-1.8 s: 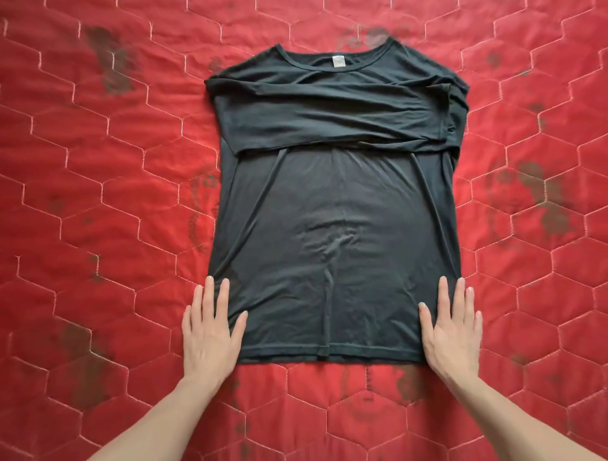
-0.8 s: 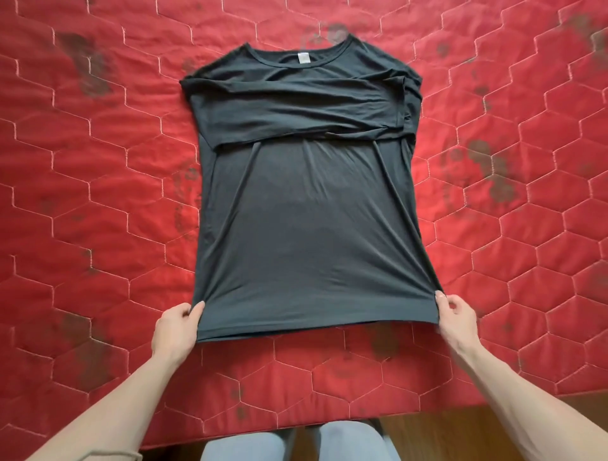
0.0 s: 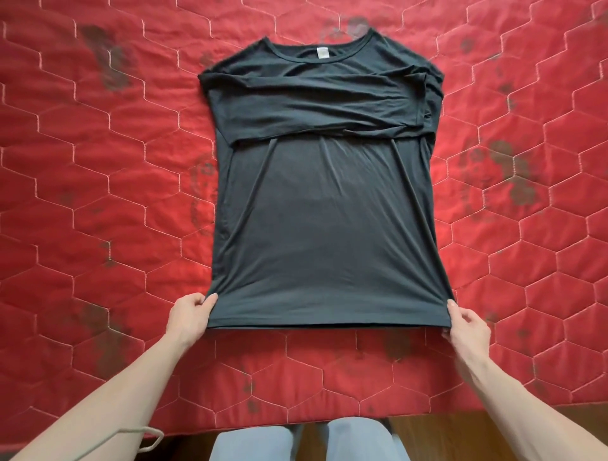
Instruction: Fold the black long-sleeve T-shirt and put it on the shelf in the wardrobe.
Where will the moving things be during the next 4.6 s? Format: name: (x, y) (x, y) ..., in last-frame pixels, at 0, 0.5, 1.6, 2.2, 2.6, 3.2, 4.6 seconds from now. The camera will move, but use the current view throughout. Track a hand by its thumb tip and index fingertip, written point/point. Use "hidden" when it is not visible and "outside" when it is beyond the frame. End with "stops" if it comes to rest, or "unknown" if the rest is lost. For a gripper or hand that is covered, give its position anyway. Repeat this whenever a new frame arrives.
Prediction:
black long-sleeve T-shirt: (327, 188) (325, 158) (322, 142) (323, 143) (323, 141) (320, 139) (334, 186)
left hand: (214, 297)/(202, 315) (210, 238)/(204, 243) (191, 144)/(200, 148) (233, 125)/(228, 129) (237, 134)/(232, 123) (230, 204)/(240, 185) (207, 221)/(217, 218)
right hand: (448, 303)/(443, 312) (458, 228)/(462, 226) (434, 140)/(437, 125) (409, 128)/(414, 125) (405, 132)/(410, 123) (417, 217)/(404, 188) (471, 254)/(454, 234)

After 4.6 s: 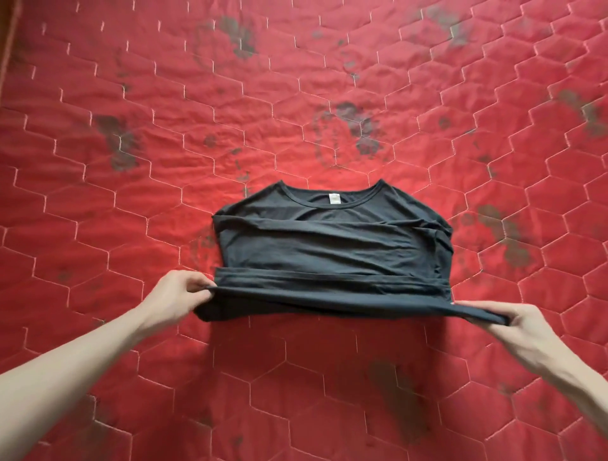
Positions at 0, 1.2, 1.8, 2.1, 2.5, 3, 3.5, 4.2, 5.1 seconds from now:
black long-sleeve T-shirt: (333, 255) (335, 223) (333, 229) (333, 227) (328, 229) (329, 229) (285, 220) (271, 224) (273, 228)
left hand: (206, 298)/(216, 296) (242, 186)/(236, 180) (305, 216)/(302, 186) (297, 220)/(293, 192) (319, 262)/(317, 233) (326, 270)/(323, 239) (323, 178)/(336, 184) (224, 223)/(229, 205) (262, 234)/(255, 209)
right hand: (476, 327)/(457, 306) (426, 187)/(429, 179) (381, 214)/(392, 190) (393, 217)/(401, 195) (422, 235)/(454, 219) (417, 229)/(423, 225) (319, 195)/(321, 193) (276, 228)/(281, 204) (292, 224)/(303, 201)

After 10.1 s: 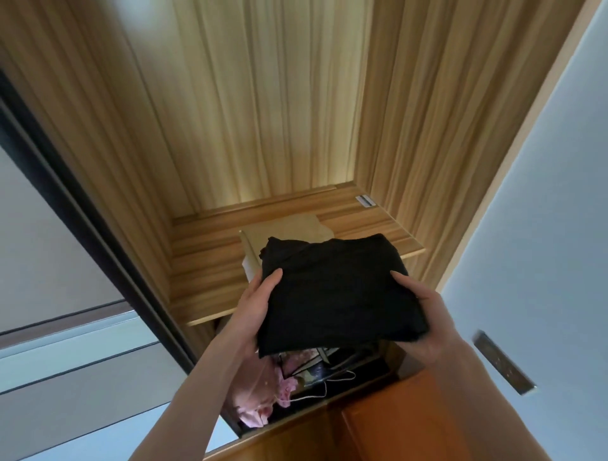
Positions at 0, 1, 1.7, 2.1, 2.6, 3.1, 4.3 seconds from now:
black long-sleeve T-shirt: (337, 295) (287, 234) (290, 234) (286, 240) stops
grey and beige sliding wardrobe door: (76, 328) (76, 328) (76, 328) (76, 328) (76, 328) (76, 328) outside
left hand: (283, 270)/(282, 266) (251, 222)/(249, 216) (263, 226)/(253, 214) (273, 240)/(263, 228) (246, 247)/(235, 231) (143, 317)/(134, 287) outside
right hand: (388, 275)/(364, 276) (313, 224)/(315, 211) (313, 216)/(310, 206) (298, 234)/(298, 220) (267, 236)/(274, 218) (185, 286)/(207, 255) outside

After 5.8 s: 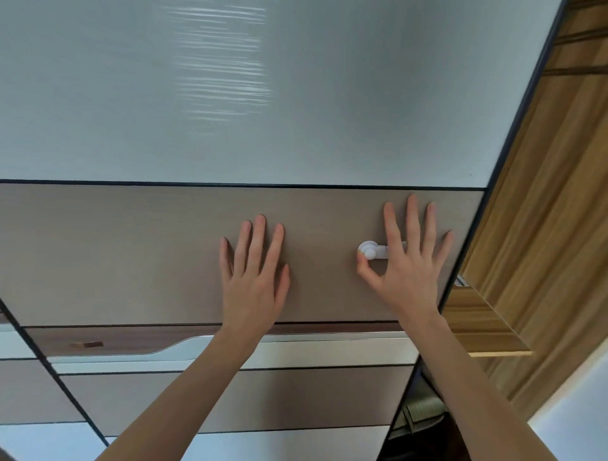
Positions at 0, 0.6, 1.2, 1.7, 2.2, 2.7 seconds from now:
grey and beige sliding wardrobe door: (242, 242) (297, 241) (341, 243) (379, 242) (391, 242) (405, 243)
left hand: (279, 262)/(271, 227) (351, 266)/(350, 230) (372, 262)/(371, 228) (386, 263)/(380, 228) (401, 265)/(405, 232) (414, 268)/(416, 232)
right hand: (366, 247)/(393, 206) (366, 245)/(388, 205) (420, 244)/(449, 208) (464, 244)/(497, 208) (492, 245)/(524, 208) (501, 247)/(534, 210)

